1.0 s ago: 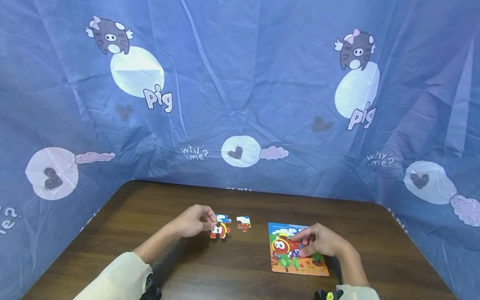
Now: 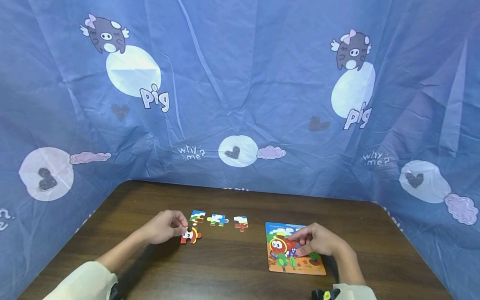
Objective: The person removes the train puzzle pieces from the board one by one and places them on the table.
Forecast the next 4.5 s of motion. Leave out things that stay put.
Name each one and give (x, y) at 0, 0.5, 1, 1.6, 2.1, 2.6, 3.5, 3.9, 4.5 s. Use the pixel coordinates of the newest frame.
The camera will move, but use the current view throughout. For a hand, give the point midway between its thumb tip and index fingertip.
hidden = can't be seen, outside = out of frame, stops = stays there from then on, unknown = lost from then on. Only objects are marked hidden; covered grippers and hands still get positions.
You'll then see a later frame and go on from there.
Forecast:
left hand: (187, 226) (188, 225) (196, 223) (240, 227) (276, 235) (284, 241) stops
right hand: (287, 241) (287, 241) (287, 241) (291, 239) (293, 240) (294, 240) (299, 241) stops

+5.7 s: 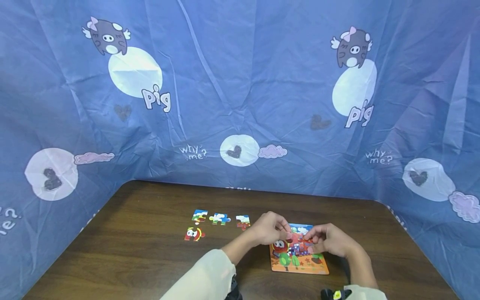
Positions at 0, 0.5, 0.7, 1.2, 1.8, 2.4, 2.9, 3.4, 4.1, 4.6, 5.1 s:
red puzzle piece with train body and wheel: (295, 241) (283, 237) (277, 235) (255, 229) (230, 229) (219, 233) (216, 234) stops
left hand: (285, 232) (274, 227) (268, 224) (248, 220) (224, 220) (214, 223) (212, 225) (212, 225) (238, 228) (267, 232) (292, 235)

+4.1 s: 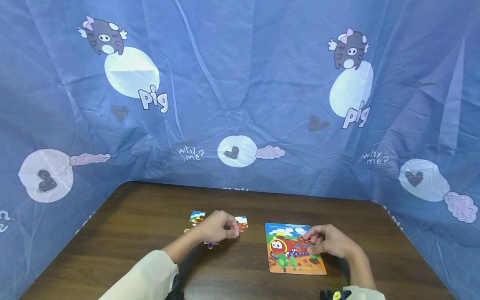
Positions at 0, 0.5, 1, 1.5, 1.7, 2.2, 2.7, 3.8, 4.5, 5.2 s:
red and green puzzle piece with train carriage: (307, 246) (307, 246) (307, 246) (307, 246) (307, 246) (307, 246) (308, 247) (302, 240) (289, 238) (267, 236)
left hand: (235, 229) (265, 233) (289, 236) (298, 242) (298, 242) (299, 242) (298, 240) (291, 230) (279, 230) (259, 228)

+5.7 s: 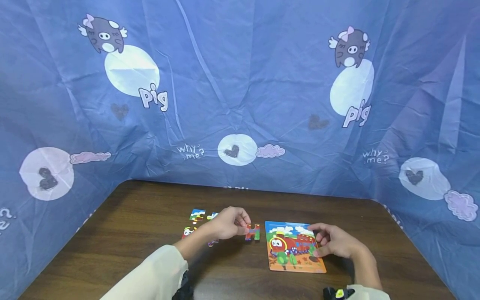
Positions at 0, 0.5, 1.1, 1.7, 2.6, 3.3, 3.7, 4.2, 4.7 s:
red and green puzzle piece with train carriage: (252, 232) (240, 236) (239, 238) (238, 240) hidden (235, 238) stops
left hand: (246, 224) (235, 226) (233, 229) (235, 231) (268, 243) (277, 250) stops
right hand: (304, 237) (304, 237) (304, 237) (305, 237) (304, 237) (304, 237) (304, 236) (301, 233) (288, 232)

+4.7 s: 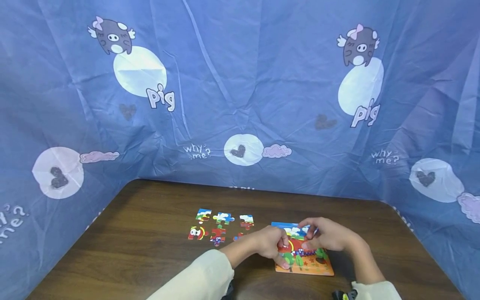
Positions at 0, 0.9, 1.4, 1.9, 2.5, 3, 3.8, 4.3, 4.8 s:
corner puzzle piece with green trees: (285, 263) (285, 263) (284, 263) (284, 262) (283, 262) (275, 257) (223, 255) (198, 256) (192, 256)
left hand: (282, 251) (282, 251) (282, 251) (282, 251) (282, 245) (270, 242) (225, 240) (201, 241) (196, 243)
right hand: (295, 233) (295, 252) stops

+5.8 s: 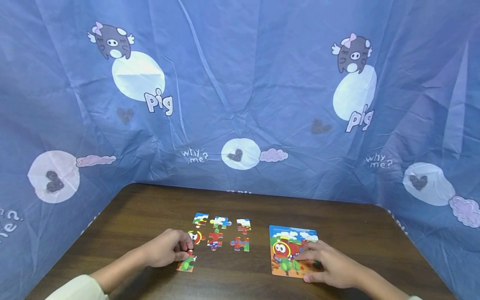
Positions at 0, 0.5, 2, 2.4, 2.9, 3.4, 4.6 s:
orange puzzle piece with ground pattern: (301, 269) (301, 269) (301, 269) (301, 269) (301, 269) (301, 269) (278, 257)
left hand: (191, 249) (206, 245) (293, 255) (293, 258) (293, 257) (294, 259) (271, 248)
right hand: (293, 262) (300, 262) (301, 263) stops

